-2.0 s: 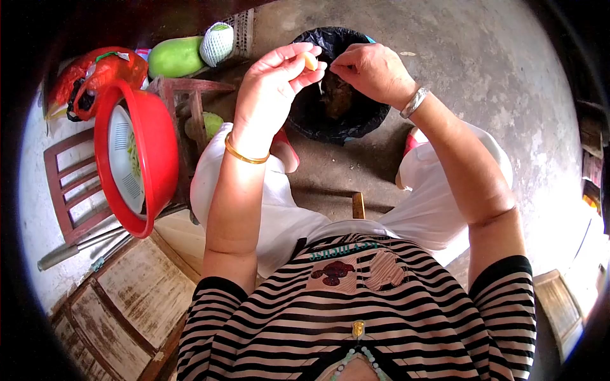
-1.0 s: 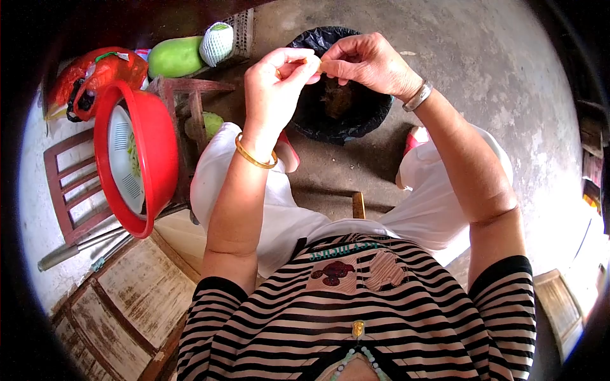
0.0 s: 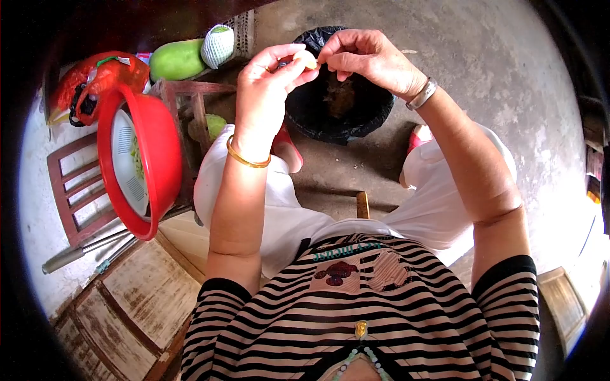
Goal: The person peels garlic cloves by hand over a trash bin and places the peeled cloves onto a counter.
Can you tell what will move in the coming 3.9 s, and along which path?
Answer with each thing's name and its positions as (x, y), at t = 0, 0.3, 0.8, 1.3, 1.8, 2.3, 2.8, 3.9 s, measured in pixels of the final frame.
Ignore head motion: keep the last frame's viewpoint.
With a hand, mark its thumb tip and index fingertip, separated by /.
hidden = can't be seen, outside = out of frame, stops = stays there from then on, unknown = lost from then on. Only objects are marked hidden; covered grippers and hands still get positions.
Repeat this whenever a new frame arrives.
plump garlic clove: (308, 60) (313, 64) (316, 66) (314, 62) (309, 60) (312, 55) (322, 55) (296, 54)
right hand: (328, 61)/(324, 61) (323, 69)/(325, 70) (329, 70)/(333, 74) (335, 54)/(335, 57) (335, 53)/(333, 55) (331, 59)/(330, 60) (335, 60)/(337, 62) (335, 55)/(333, 52)

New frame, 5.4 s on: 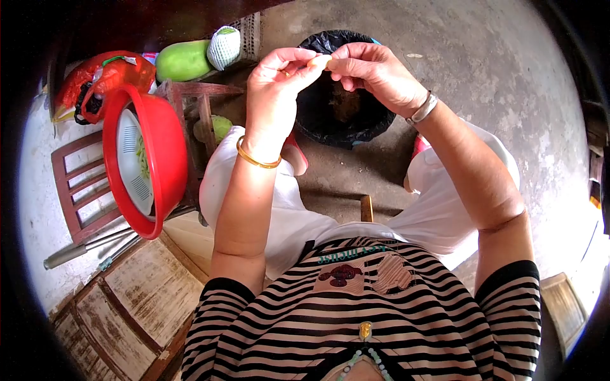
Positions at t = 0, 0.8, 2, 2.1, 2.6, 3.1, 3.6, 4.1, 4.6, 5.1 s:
plump garlic clove: (322, 62) (327, 65) (312, 62) (311, 62) (316, 63) (324, 66) (319, 58) (315, 56) (256, 24) hidden
left hand: (314, 64)/(311, 54) (315, 70)/(316, 59) (308, 66)/(311, 52) (306, 69)/(309, 55) (315, 72)/(313, 56) (320, 75)/(318, 59) (315, 62)/(322, 53) (299, 59)/(313, 41) (245, 32)/(249, 16) unknown
right hand: (333, 64)/(331, 68) (340, 64)/(334, 68) (343, 64)/(337, 65) (344, 63)/(337, 65) (337, 67)/(334, 68) (337, 73)/(339, 73) (344, 56)/(345, 62) (349, 55)/(342, 58) (343, 73)/(336, 76) (347, 83)/(344, 86)

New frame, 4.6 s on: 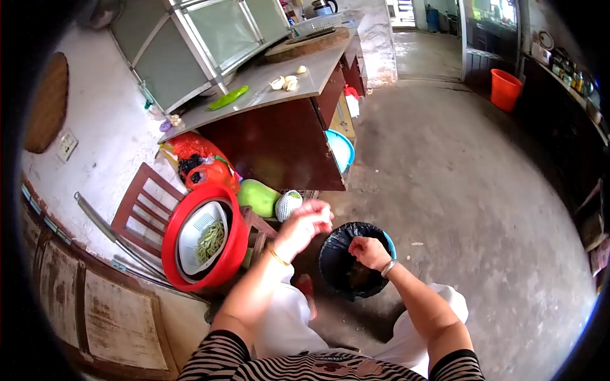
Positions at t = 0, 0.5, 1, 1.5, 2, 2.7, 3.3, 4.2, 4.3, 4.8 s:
plump garlic clove: (329, 215) (277, 61) (295, 70) (297, 68) (297, 68) hidden hidden hidden hidden hidden
slender garlic clove: hidden hidden hidden hidden (296, 83) (351, 226) (349, 231) (355, 240) stops
left hand: (323, 216)/(326, 210) (278, 63)/(275, 60) (293, 68)/(294, 69) (292, 79)/(289, 78) (296, 85)/(297, 80) (351, 228)/(353, 218) (349, 232)/(351, 229) (355, 242)/(354, 238) (356, 242)/(354, 239) (351, 239)/(354, 232)
right hand: (357, 248)/(353, 249) (358, 253)/(356, 255) (355, 251)/(354, 252) (354, 254)/(352, 254) (357, 252)/(356, 251) (361, 227)/(358, 227) (354, 233)/(352, 233) (358, 241)/(359, 244) stops

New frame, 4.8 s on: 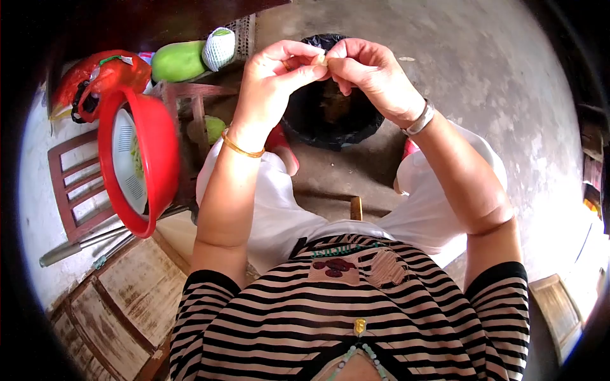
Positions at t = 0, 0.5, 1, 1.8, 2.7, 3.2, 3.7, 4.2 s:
slender garlic clove: (321, 62) (302, 56) (303, 63) (313, 68) (310, 66) (311, 66) (307, 64) (311, 77)
left hand: (316, 65)/(318, 53) (290, 51)/(297, 42) (303, 63)/(304, 56) (311, 73)/(315, 64) (305, 71)/(308, 61) (304, 68)/(308, 61) (298, 66)/(305, 58) (304, 76)/(304, 74)
right hand: (330, 63)/(326, 68) (334, 58)/(332, 62) (327, 69)/(323, 66) (323, 68)/(324, 68) (319, 69)/(319, 69) (321, 71)/(323, 73) (325, 66)/(323, 65) (323, 79)/(321, 73)

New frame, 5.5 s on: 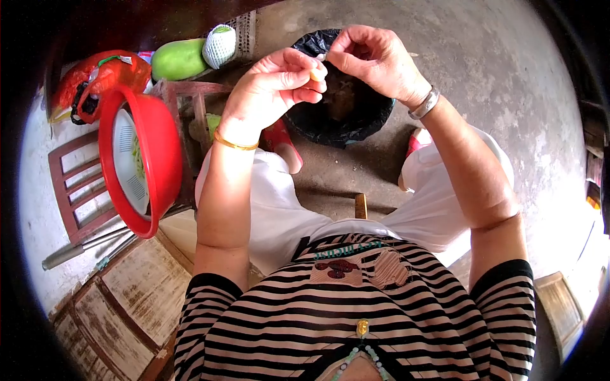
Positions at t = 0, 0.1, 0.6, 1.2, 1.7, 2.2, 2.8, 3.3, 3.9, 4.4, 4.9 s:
slender garlic clove: (316, 74) (315, 74) (313, 70) (320, 81) (319, 79) (322, 78) (318, 76) (303, 67) (307, 64) stops
left hand: (303, 72)/(311, 67) (301, 67)/(309, 63) (300, 63)/(306, 62) (310, 71)/(314, 73) (308, 69)/(314, 70) (310, 71)/(320, 65) (315, 78)/(320, 61) (296, 66)/(310, 55) (293, 61)/(308, 51) (306, 63)/(314, 55) (299, 62)/(311, 53)
right hand: (333, 60)/(334, 57) (332, 63)/(334, 59) (327, 74)/(330, 67) (333, 83)/(333, 80) (333, 79)/(332, 76) (334, 77)/(338, 72) (338, 73)/(340, 70) (341, 61)/(339, 54) (334, 65)/(331, 60) (322, 75)/(328, 75) (325, 70)/(324, 69)

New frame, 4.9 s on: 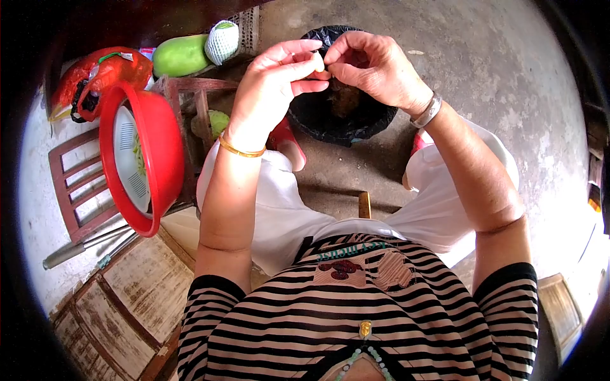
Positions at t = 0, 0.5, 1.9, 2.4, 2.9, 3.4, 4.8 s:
slender garlic clove: (318, 63) (321, 67) (320, 65) (327, 73) (326, 69) (326, 71) (322, 73)
left hand: (306, 58)/(318, 49) (313, 62)/(316, 53) (308, 63)/(314, 54) (320, 70)/(326, 61) (311, 65)/(322, 57) stops
right hand: (333, 67)/(332, 66) (330, 68)/(330, 69) (336, 67)/(333, 67) (341, 79)/(342, 75) (343, 72)/(345, 72) (338, 72)/(341, 73) (351, 57)/(354, 55)

